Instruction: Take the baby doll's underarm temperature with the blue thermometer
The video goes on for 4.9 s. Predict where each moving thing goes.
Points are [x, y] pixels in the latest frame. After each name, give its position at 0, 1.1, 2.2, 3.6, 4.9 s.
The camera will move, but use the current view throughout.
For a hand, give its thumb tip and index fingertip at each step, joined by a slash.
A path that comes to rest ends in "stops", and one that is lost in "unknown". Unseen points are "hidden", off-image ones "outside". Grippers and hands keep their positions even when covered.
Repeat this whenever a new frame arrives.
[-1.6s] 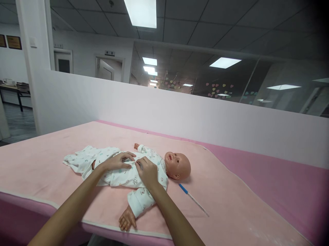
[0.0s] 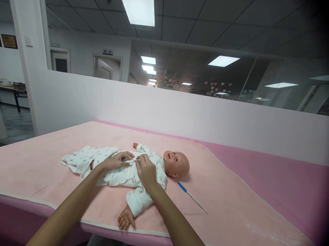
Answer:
blue-tipped thermometer: [191, 196] [191, 196] [191, 197] [166, 151] [183, 196]
left hand: [131, 165]/[133, 162] [128, 166]/[135, 161] [127, 152]/[129, 154] [131, 143]/[138, 147] [159, 161]/[157, 162]
right hand: [136, 161]/[136, 160] [134, 164]/[134, 163] [195, 196]/[195, 198] [177, 147]/[177, 154] [191, 198]/[191, 204]

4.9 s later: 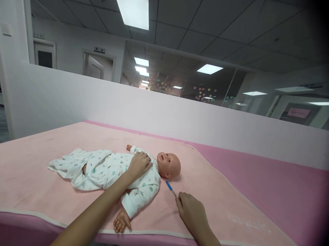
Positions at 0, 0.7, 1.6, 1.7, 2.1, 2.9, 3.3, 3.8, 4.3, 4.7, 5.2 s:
left hand: [153, 163]/[151, 163] [148, 163]/[150, 163] [149, 162]/[149, 163] [149, 162]/[150, 163] [149, 164]/[151, 161] [137, 160]/[139, 162] [138, 165]/[140, 164] [138, 161]/[140, 162] [138, 159]/[142, 159] [139, 162]/[142, 161] [127, 161]/[129, 164]
right hand: [182, 196]/[181, 202] [152, 159]/[148, 158] [153, 167]/[149, 158] [153, 166]/[149, 158] [153, 166]/[151, 158] [148, 164]/[145, 159] [144, 164]/[142, 165] stops

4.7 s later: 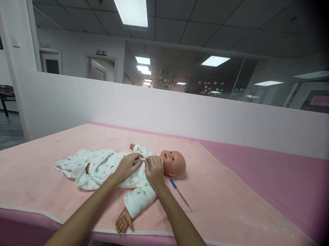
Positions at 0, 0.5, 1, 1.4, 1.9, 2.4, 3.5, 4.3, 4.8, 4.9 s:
left hand: [141, 161]/[144, 159] [129, 160]/[131, 162] [129, 166]/[129, 165] [129, 166]/[131, 165] [130, 166]/[132, 165] [130, 158]/[132, 160] [142, 147]/[144, 151] [142, 148]/[145, 152] [143, 143]/[147, 141] [144, 147]/[148, 143]
right hand: [147, 161]/[146, 162] [148, 160]/[146, 161] [147, 160]/[146, 162] [148, 160]/[146, 162] [148, 161]/[146, 162] [149, 162]/[147, 163] [187, 197]/[188, 202] [150, 155]/[149, 159] [151, 158]/[148, 161] [150, 158]/[148, 161]

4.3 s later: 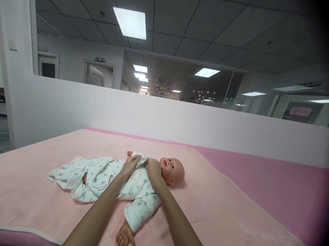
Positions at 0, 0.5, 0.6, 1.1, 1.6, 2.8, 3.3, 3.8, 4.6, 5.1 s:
left hand: [142, 155]/[144, 159] [142, 150]/[146, 147] [142, 154]/[147, 150] [138, 156]/[143, 154] [143, 166]/[143, 156] [146, 169]/[143, 156] stops
right hand: [149, 163]/[148, 166] [150, 165]/[147, 169] [150, 166]/[147, 169] [150, 167]/[147, 170] [153, 167]/[150, 169] [170, 157]/[168, 162] [177, 162]/[170, 162] [178, 163]/[172, 161] [180, 163]/[174, 160] [178, 164]/[173, 163]

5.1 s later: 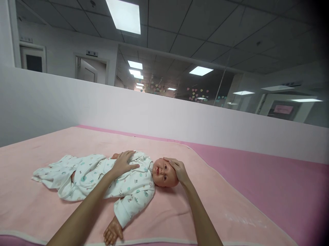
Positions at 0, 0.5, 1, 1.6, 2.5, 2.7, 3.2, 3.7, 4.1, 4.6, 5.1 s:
left hand: [138, 165]/[136, 152] [138, 165]/[136, 152] [138, 165]/[136, 151] [135, 156]/[138, 159] [137, 158]/[136, 165] [137, 159]/[135, 168] [139, 160]/[138, 162] [128, 156]/[131, 165] stops
right hand: [169, 159]/[164, 159] [170, 159]/[165, 158] [171, 159]/[165, 157] [160, 165]/[155, 163] [147, 161]/[146, 164] [155, 158]/[154, 157] [166, 159]/[163, 157] [160, 161]/[157, 162] [159, 164]/[156, 161] stops

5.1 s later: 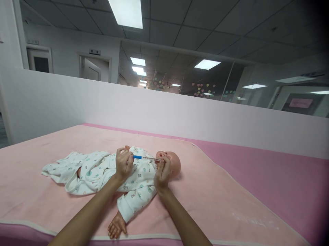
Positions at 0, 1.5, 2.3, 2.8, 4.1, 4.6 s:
blue-tipped thermometer: [147, 158] hidden [183, 193] stops
left hand: [131, 155]/[132, 164] [148, 164]/[151, 159] [146, 163]/[152, 160] [146, 162]/[151, 159] [136, 156]/[138, 157] [134, 166]/[140, 163]
right hand: [163, 161]/[158, 160] [163, 170]/[160, 173] [151, 163]/[146, 161] [153, 163]/[146, 160] [143, 165]/[143, 160] [143, 164]/[143, 165]

